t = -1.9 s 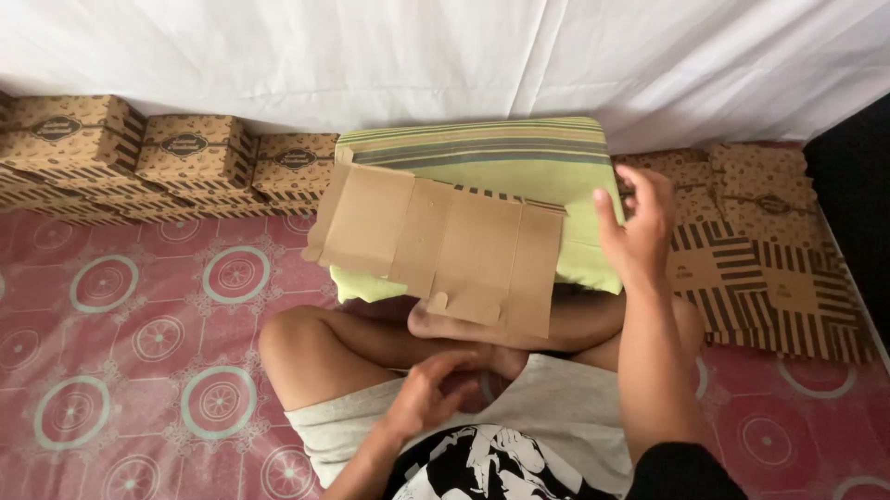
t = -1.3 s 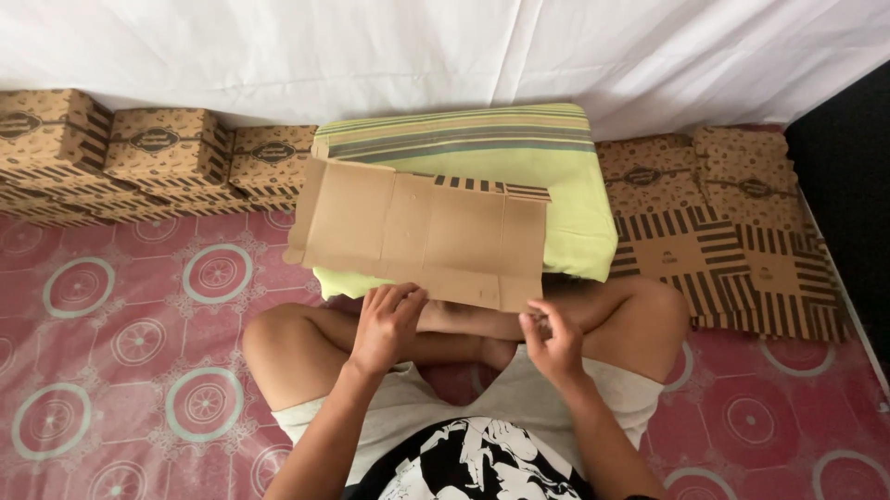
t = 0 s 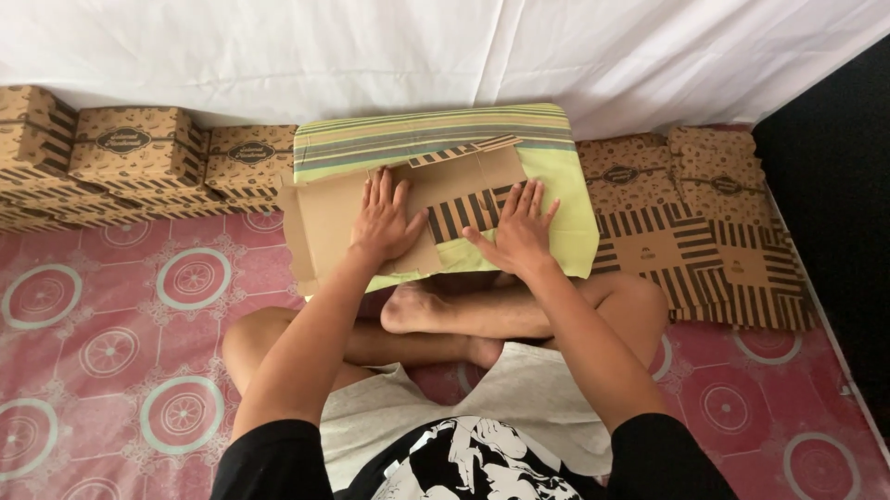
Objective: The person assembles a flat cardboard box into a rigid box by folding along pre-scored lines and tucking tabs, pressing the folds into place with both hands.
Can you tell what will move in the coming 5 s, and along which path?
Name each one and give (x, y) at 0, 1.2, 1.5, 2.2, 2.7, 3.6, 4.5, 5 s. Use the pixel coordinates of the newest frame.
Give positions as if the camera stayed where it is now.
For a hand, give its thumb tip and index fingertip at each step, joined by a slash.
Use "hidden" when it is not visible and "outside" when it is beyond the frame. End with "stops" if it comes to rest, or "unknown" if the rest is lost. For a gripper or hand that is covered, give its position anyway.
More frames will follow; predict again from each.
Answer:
right hand: (465, 229)/(518, 188) (435, 247)/(480, 199) (426, 263)/(460, 205) (418, 278)/(432, 218) (422, 270)/(412, 245) (464, 225)/(513, 182) (411, 260)/(436, 210) (412, 282)/(417, 231)

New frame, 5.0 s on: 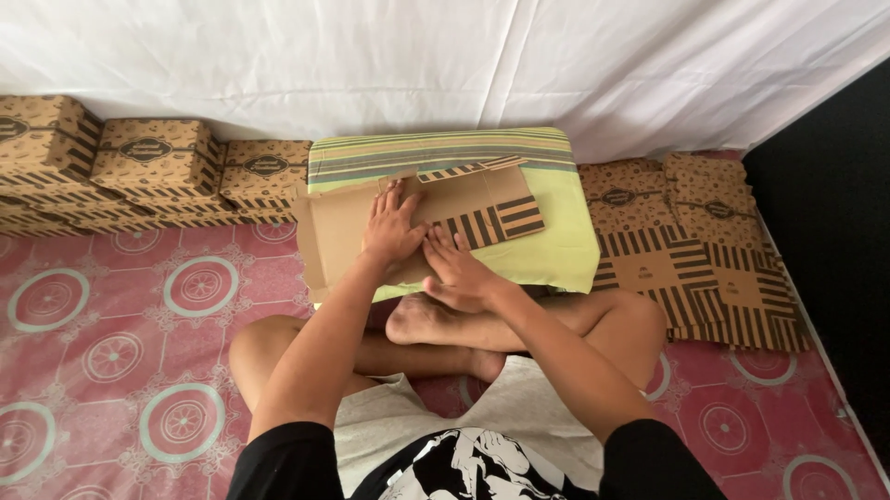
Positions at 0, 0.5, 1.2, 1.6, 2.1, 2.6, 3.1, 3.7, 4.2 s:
right hand: (418, 289)/(423, 242) (506, 201)/(548, 176) (443, 241)/(492, 205) (418, 262)/(457, 220) (406, 298)/(421, 241) (504, 214)/(545, 188) (460, 240)/(505, 206) (423, 259)/(461, 219) (470, 263)/(420, 244)

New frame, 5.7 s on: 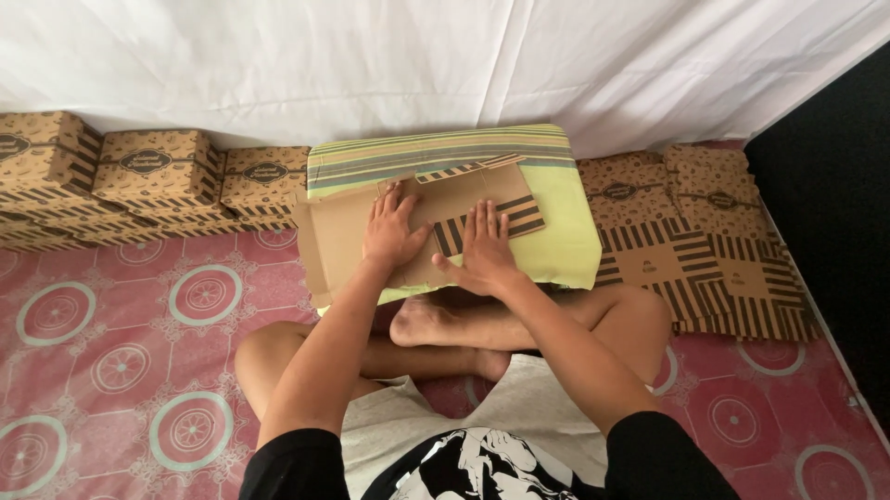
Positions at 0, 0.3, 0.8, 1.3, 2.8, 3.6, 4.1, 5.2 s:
flat brown cardboard box with striped flaps: (417, 226) (417, 226) (417, 228) (416, 227) (416, 226) (416, 226) (459, 220) (459, 217)
left hand: (428, 226)/(417, 200) (428, 225)/(416, 199) (429, 227)/(418, 200) (428, 227)/(416, 200) (431, 217)/(417, 199) (409, 234)/(405, 214) (422, 257)/(400, 222) (427, 256)/(400, 219)
right hand: (432, 252)/(473, 214) (410, 281)/(438, 235) (514, 213)/(554, 188) (467, 240)/(512, 204) (449, 265)/(420, 264) (534, 209)/(554, 185) (519, 282)/(529, 270) (423, 298)/(450, 242)

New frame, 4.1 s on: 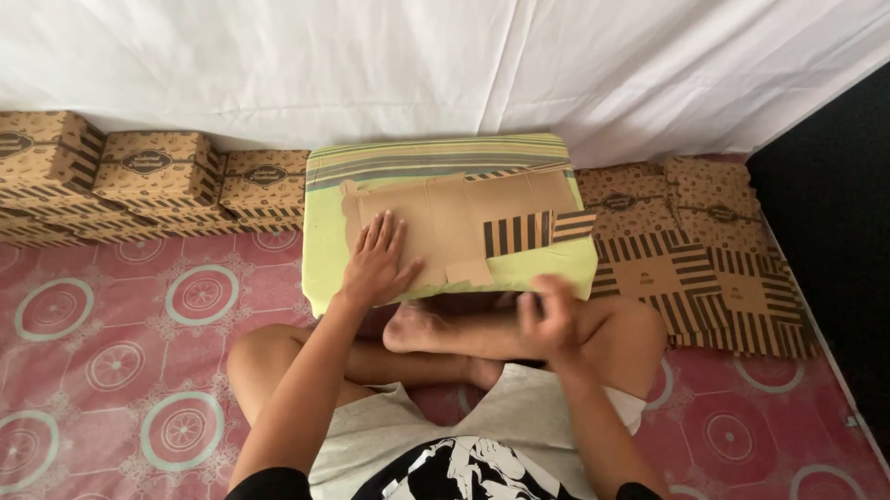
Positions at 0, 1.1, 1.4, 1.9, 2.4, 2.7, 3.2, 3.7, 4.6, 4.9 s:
right hand: (520, 289)/(531, 278) (423, 303)/(452, 247) (419, 317)/(451, 253) (419, 314)/(446, 250) (417, 312)/(446, 250) (413, 302)/(444, 244) (415, 306)/(443, 246) (414, 293)/(442, 236) stops

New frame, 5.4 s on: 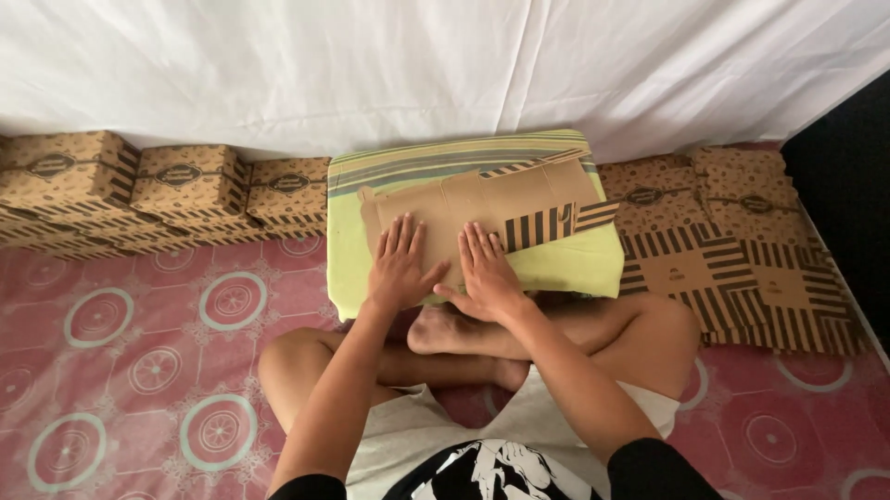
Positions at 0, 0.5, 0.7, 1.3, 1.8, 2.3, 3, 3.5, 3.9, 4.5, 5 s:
flat brown cardboard box with striped flaps: (480, 221) (478, 223) (482, 222) (484, 220) (483, 217) (486, 222) (487, 222) (495, 220) (511, 207) (517, 204) (518, 197)
left hand: (448, 264)/(420, 225) (448, 266)/(420, 228) (450, 265)/(423, 226) (452, 261)/(425, 223) (452, 260)/(423, 222) (430, 250)/(414, 231) (384, 241)/(389, 227) (410, 260)/(394, 236) (426, 254)/(405, 225) (442, 267)/(430, 237) (441, 270)/(430, 235)
right hand: (434, 291)/(463, 235) (436, 286)/(465, 232) (442, 308)/(471, 248) (442, 306)/(473, 246) (444, 314)/(474, 249) (449, 318)/(474, 260) (462, 288)/(467, 263) (535, 250)/(552, 233) (631, 206)/(639, 198) (486, 309)/(495, 278) (461, 271)/(501, 231)

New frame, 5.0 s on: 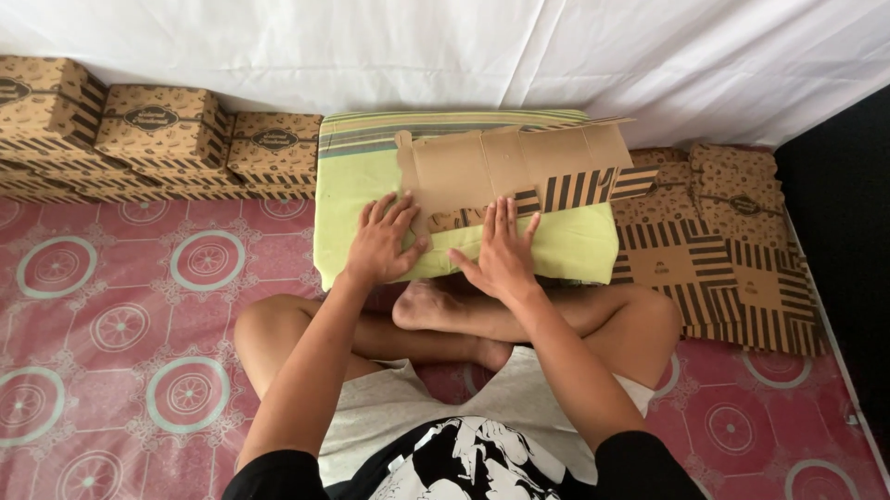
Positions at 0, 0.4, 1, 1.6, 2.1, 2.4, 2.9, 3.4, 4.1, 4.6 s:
right hand: (447, 248)/(491, 210) (406, 268)/(453, 213) (381, 293)/(422, 222) (490, 238)/(525, 197) (457, 232)/(514, 198) (440, 233)/(499, 198) (405, 263)/(458, 210) (398, 270)/(441, 217) (387, 280)/(413, 224) (489, 239)/(527, 203)

